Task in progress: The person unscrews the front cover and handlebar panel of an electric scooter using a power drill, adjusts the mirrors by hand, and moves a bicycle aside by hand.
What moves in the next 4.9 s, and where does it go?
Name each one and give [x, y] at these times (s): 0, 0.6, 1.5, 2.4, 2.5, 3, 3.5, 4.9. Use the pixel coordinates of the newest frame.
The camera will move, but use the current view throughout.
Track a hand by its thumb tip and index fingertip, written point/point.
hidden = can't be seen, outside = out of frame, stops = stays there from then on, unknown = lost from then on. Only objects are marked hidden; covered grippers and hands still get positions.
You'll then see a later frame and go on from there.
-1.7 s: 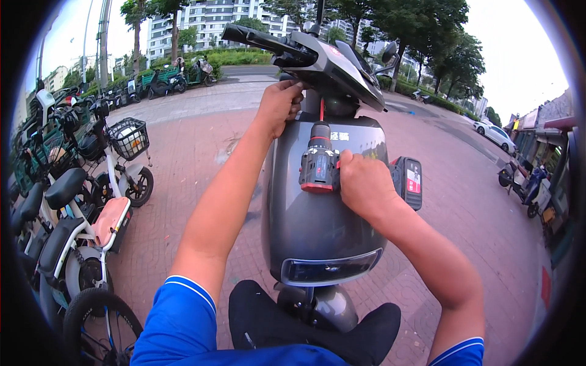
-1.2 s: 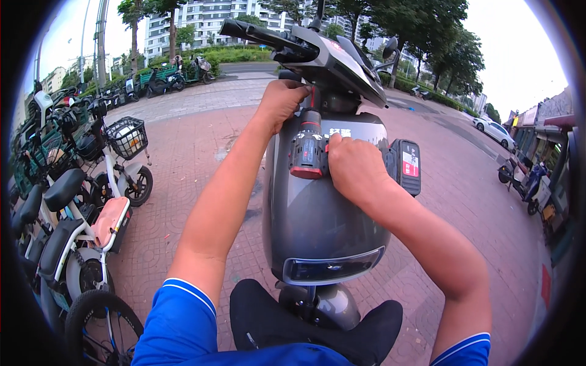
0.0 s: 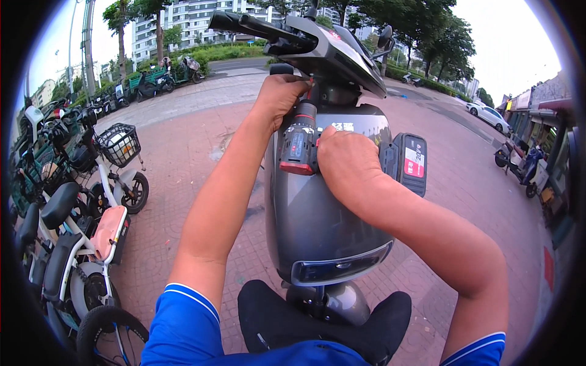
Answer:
red and black cordless drill: [309, 149] [310, 151] [309, 150] [308, 151] [310, 151] [300, 148] [295, 145] [425, 248]
left hand: [312, 82]/[312, 84] [314, 86]/[313, 89] [314, 81]/[314, 86] [311, 78]/[314, 85] [310, 76]/[311, 82] [305, 76]/[298, 79] [295, 76]/[287, 78] [298, 77]/[290, 74]
right hand: [336, 152]/[337, 144] [337, 156]/[337, 146] [337, 153]/[338, 145] [333, 154]/[337, 147] [332, 153]/[336, 147] [325, 153]/[328, 146] [316, 152]/[317, 144] [421, 262]/[431, 255]

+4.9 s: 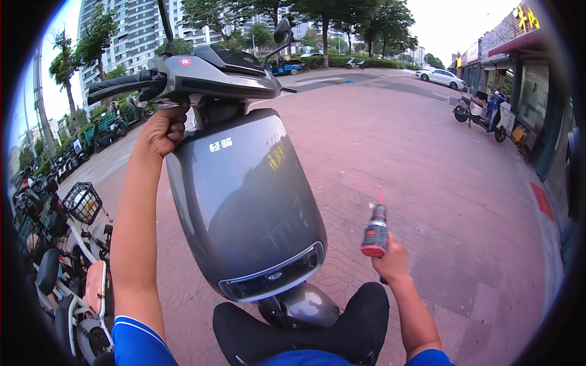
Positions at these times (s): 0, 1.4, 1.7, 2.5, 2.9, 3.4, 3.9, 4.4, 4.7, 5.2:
grey electric scooter: [245, 201] [245, 201] [245, 201] [277, 227] [296, 230] [314, 226] stops
small metal screws: hidden hidden [147, 190] hidden hidden hidden outside [216, 347] [211, 248] [239, 230]
left hand: [185, 108]/[177, 107] [167, 110]/[165, 114] [139, 185]/[145, 185] [228, 351]/[228, 349] [251, 364]/[255, 362] outside outside [229, 348]/[229, 346] [221, 253]/[222, 250] [249, 239]/[250, 235]
right hand: [375, 251]/[385, 241] [381, 326]/[383, 326] [392, 287]/[396, 283] [332, 284]/[333, 280] [335, 281]/[336, 279] [334, 283]/[339, 281] [345, 281]/[346, 278] [346, 284]/[349, 280] [337, 285]/[342, 281] [345, 283]/[349, 280]

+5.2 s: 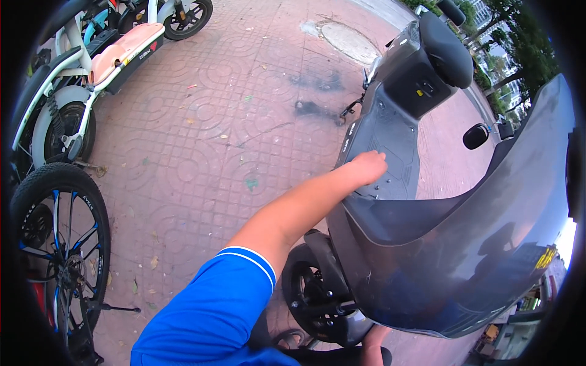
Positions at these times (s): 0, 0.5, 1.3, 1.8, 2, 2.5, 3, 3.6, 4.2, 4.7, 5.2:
small metal screws: [382, 162] [371, 175] [371, 175] [371, 175] hidden hidden hidden hidden hidden hidden hidden
left hand: [369, 173]/[373, 170] [335, 172]/[345, 158] [226, 346]/[220, 324] outside outside unknown
right hand: [388, 310]/[385, 304] [385, 313]/[384, 308] [389, 304]/[383, 299] [380, 299]/[382, 295] [368, 327]/[369, 324] outside outside unknown

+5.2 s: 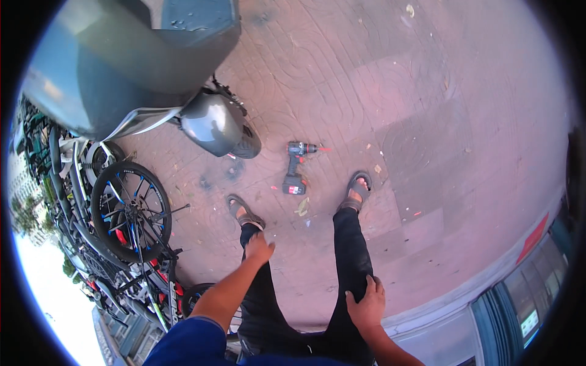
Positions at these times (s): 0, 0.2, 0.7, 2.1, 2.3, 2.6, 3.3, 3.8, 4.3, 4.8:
red and black cordless drill: [295, 163] [295, 163] [297, 163] [238, 229] [224, 224] [226, 217] [216, 211] [245, 213] [318, 225] [369, 181]
grey electric scooter: [114, 64] [114, 64] [114, 64] [132, 62] [108, 88] [103, 93] [89, 104] [122, 95] stops
left hand: [276, 244]/[264, 233] [285, 195]/[273, 185] [297, 174]/[288, 169] [242, 242]/[247, 241] [226, 233]/[231, 234] [227, 227]/[232, 229] [223, 222]/[226, 222] [263, 223]/[261, 224] [318, 247]/[310, 234] [277, 99]/[269, 93]
right hand: [352, 295]/[373, 277] [360, 294]/[378, 276] [361, 292]/[378, 275] [250, 135]/[267, 125] [226, 143]/[242, 135] [227, 146]/[246, 139] [228, 150]/[240, 146] [241, 182]/[263, 165] [308, 225]/[312, 226] [349, 197]/[349, 197]

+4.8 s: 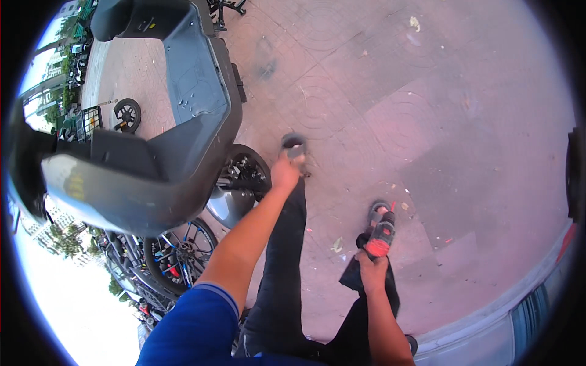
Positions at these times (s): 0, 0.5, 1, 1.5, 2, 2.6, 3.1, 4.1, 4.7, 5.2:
red and black cordless drill: [376, 247] [385, 228] [407, 218] [380, 226] [367, 228] [259, 120] [188, 65] hidden hidden hidden
grey electric scooter: [137, 178] [137, 178] [137, 178] [137, 178] [137, 178] [137, 178] [137, 178] [65, 201] [22, 200] [22, 200]
left hand: [297, 162]/[290, 155] [254, 99]/[248, 90] [254, 98]/[254, 99] [274, 93]/[274, 88] [257, 133]/[248, 123] [275, 259]/[260, 235] [270, 257]/[255, 238] [51, 204]/[62, 179] [41, 217]/[48, 211] unknown
right hand: [364, 254]/[365, 253] [367, 234]/[367, 234] [384, 219]/[388, 217] [364, 232]/[367, 231] [357, 229]/[360, 230] [266, 136]/[270, 116] [189, 77]/[188, 70] unknown

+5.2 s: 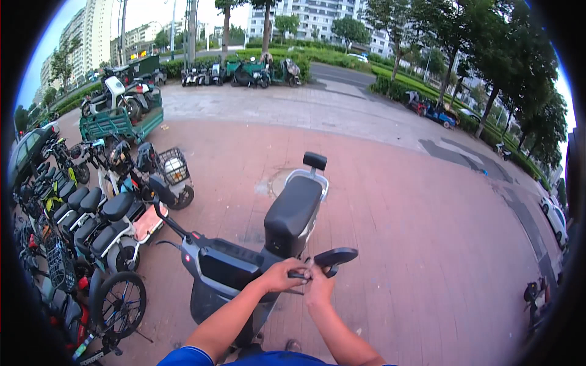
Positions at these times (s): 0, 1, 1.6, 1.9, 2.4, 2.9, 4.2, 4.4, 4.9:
grey electric scooter: [233, 284] [233, 284] [233, 284] [233, 284] [231, 277] [234, 271] [243, 264] stops
left hand: [301, 282]/[304, 269] [300, 281]/[294, 277] [302, 280]/[296, 273] [281, 279]/[285, 265] [281, 278]/[281, 272] [279, 278]/[274, 271] [278, 282]/[269, 277] [279, 284]/[272, 275] [281, 282]/[267, 278]
right hand: [311, 264]/[314, 265] [306, 260]/[306, 266] [307, 260]/[306, 260] [310, 268]/[310, 262] [297, 280]/[297, 270] [285, 286]/[285, 268] [287, 283]/[282, 265] stops

